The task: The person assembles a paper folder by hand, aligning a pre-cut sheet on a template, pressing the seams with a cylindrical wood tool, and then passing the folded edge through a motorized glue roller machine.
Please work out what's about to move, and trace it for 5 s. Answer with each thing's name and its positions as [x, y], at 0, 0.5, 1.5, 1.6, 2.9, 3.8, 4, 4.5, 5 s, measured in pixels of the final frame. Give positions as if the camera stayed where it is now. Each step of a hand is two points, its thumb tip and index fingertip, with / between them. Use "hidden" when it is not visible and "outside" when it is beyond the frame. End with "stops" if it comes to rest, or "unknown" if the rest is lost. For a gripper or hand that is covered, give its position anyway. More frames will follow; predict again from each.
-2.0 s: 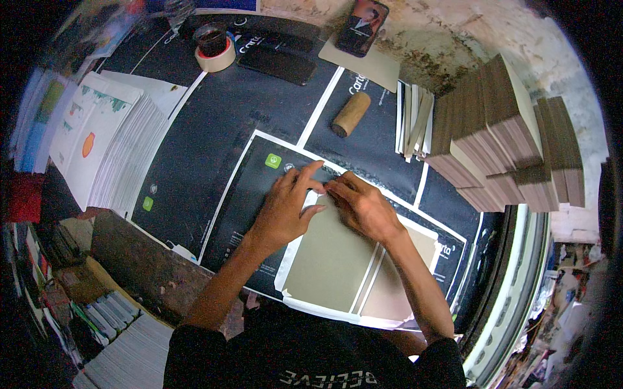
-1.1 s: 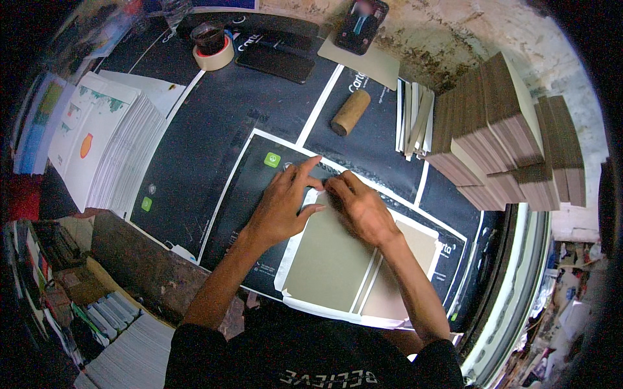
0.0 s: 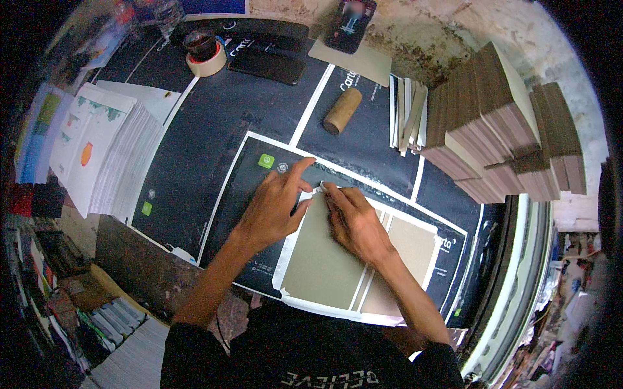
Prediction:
left hand: [307, 206]/[311, 160] [307, 197]/[320, 153] [301, 186]/[304, 147] [301, 186]/[303, 148] [305, 222]/[290, 179] [287, 95]/[278, 107] [302, 92]/[294, 109] stops
right hand: [337, 217]/[330, 184] [331, 222]/[325, 192] [325, 221]/[323, 190] [325, 221]/[322, 190] [322, 220]/[318, 189] [365, 118]/[376, 81] [354, 71]/[370, 31] [341, 58]/[345, 26] [337, 59]/[343, 24]

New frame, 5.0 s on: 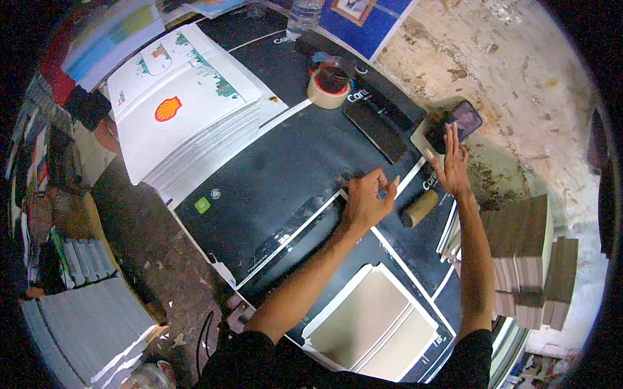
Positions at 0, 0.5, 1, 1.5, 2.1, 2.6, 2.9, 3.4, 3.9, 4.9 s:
left hand: [399, 179]/[383, 190] [393, 178]/[380, 187] [393, 180]/[381, 188] [394, 180]/[382, 188] [393, 180]/[381, 188] [393, 178]/[382, 186] [390, 180]/[379, 186] [391, 180]/[379, 186] [390, 177]/[379, 184] [412, 252]/[403, 241]
right hand: [429, 153]/[448, 125] [426, 153]/[449, 122] [437, 149]/[463, 115] [446, 147]/[483, 113] [446, 147]/[483, 115] [447, 151]/[484, 122] [447, 155]/[484, 132] [450, 162]/[472, 149] [454, 172]/[456, 173] [398, 333]/[408, 318]

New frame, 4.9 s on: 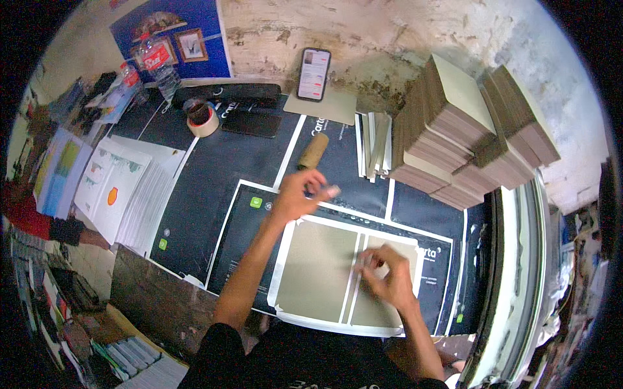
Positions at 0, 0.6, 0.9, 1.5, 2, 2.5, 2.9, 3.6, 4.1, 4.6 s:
smartphone with lit screen: [313, 75] [313, 75] [313, 75] [313, 75] [322, 80] [332, 86] [329, 86] [327, 87] [325, 87] [319, 86]
left hand: [332, 192]/[319, 188] [293, 159]/[286, 175] [295, 161]/[287, 176] [297, 159]/[289, 175] [296, 162]/[288, 177] [295, 163]/[287, 176] [296, 161]/[288, 176] [297, 163]/[289, 176] [294, 163]/[286, 176] [290, 166]/[285, 172]
right hand: [367, 268]/[365, 250] [326, 109]/[331, 75] [324, 106]/[322, 73] [339, 75]/[341, 58] [339, 69]/[316, 58] [348, 103]/[353, 72] [341, 104]/[349, 73] [338, 104]/[356, 77] [337, 106]/[361, 79] [341, 147]/[343, 137]

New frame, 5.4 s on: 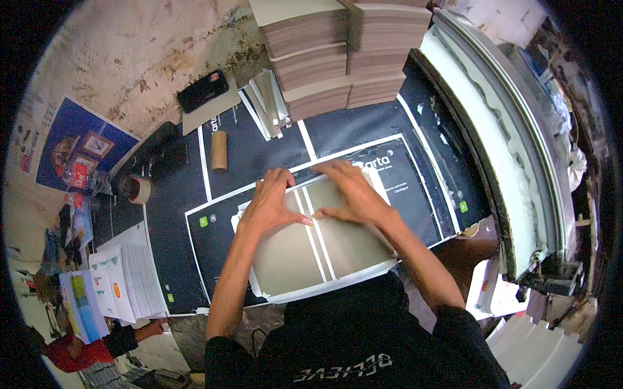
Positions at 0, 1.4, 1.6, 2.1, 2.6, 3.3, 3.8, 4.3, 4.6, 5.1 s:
left hand: [307, 224]/[292, 186] [346, 241]/[308, 179] [343, 242]/[300, 176] [282, 258]/[261, 204] [280, 254]/[254, 209] [279, 257]/[251, 211] [277, 255]/[250, 213] [277, 255]/[250, 213] [278, 255]/[251, 213] [347, 227]/[329, 170]
right hand: [323, 213]/[317, 173] [317, 166]/[322, 132] [312, 225]/[308, 175] [293, 226]/[298, 182] [279, 244]/[274, 209] [302, 228]/[310, 185] [341, 214]/[367, 151] [344, 214]/[370, 156] [353, 205]/[370, 162] [375, 197]/[385, 171]

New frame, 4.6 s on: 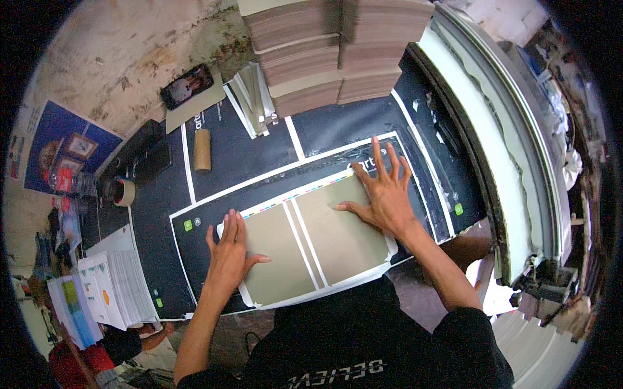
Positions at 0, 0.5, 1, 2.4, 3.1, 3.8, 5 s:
grey cardboard folder cover with white paper edges: [304, 240] [307, 243] [290, 236] [302, 234] stops
left hand: [265, 259]/[236, 216] [336, 229]/[317, 170] [280, 167]/[273, 151] [324, 251]/[292, 178] [322, 250]/[290, 188] [278, 260]/[255, 203] [319, 237]/[297, 182]
right hand: [342, 208]/[361, 162] [366, 199]/[376, 172] [425, 209]/[395, 183] [334, 203]/[329, 173] [297, 167]/[298, 129] [290, 233]/[284, 198] [319, 224]/[332, 183]

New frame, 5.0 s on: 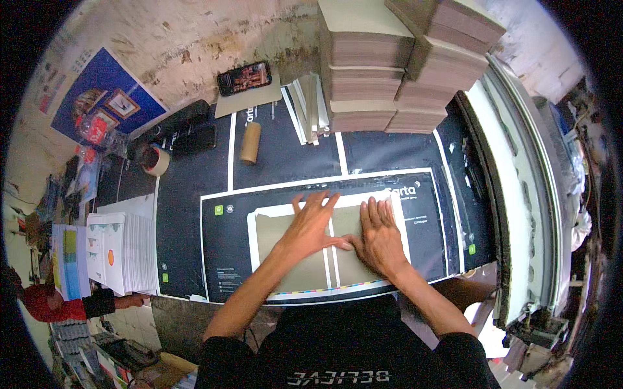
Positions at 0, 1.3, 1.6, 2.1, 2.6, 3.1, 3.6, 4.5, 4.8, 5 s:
grey cardboard folder cover with white paper edges: [328, 245] [314, 253] [315, 251] [315, 251] [313, 251] [311, 250] [319, 254] [303, 247] stops
left hand: [347, 249]/[337, 194] [356, 231]/[370, 201] [347, 216]/[360, 201] [337, 208]/[356, 185] [341, 209]/[356, 184] [346, 207]/[355, 183] [344, 203]/[352, 183] [181, 177]/[192, 192] [188, 177]/[196, 192] [188, 178]/[195, 193]
right hand: [347, 237]/[368, 203] [355, 251]/[377, 226] [350, 246]/[370, 215] [339, 241]/[351, 208] [347, 239]/[364, 209] [365, 275]/[390, 243] [348, 284]/[370, 254] [283, 127]/[275, 102] [261, 98]/[269, 74] [259, 98]/[268, 76]

